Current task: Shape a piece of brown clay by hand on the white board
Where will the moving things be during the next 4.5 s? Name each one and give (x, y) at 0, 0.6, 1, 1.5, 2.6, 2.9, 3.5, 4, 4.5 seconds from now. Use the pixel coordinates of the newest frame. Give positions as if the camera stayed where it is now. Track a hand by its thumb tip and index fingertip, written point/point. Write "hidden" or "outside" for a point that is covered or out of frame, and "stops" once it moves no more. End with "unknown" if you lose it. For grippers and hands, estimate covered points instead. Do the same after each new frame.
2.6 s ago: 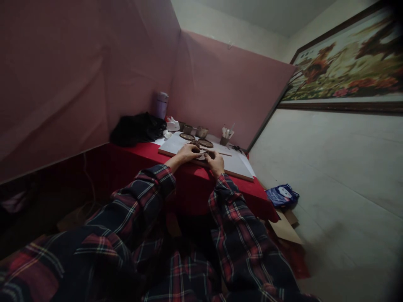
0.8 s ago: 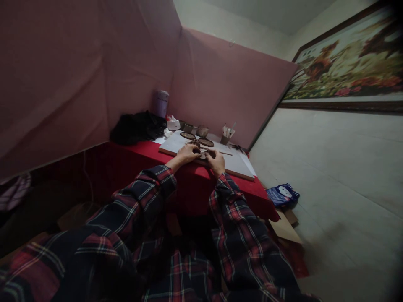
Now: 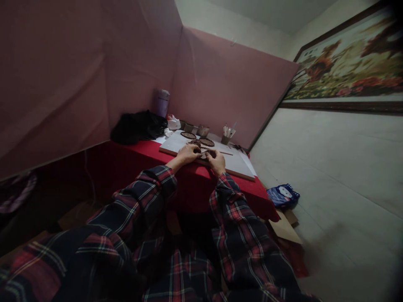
left hand: (202, 155)/(201, 152) (202, 155)/(201, 152) (202, 155)/(201, 152) (200, 154)/(201, 150) (201, 149)/(203, 143) (198, 154)/(201, 148) stops

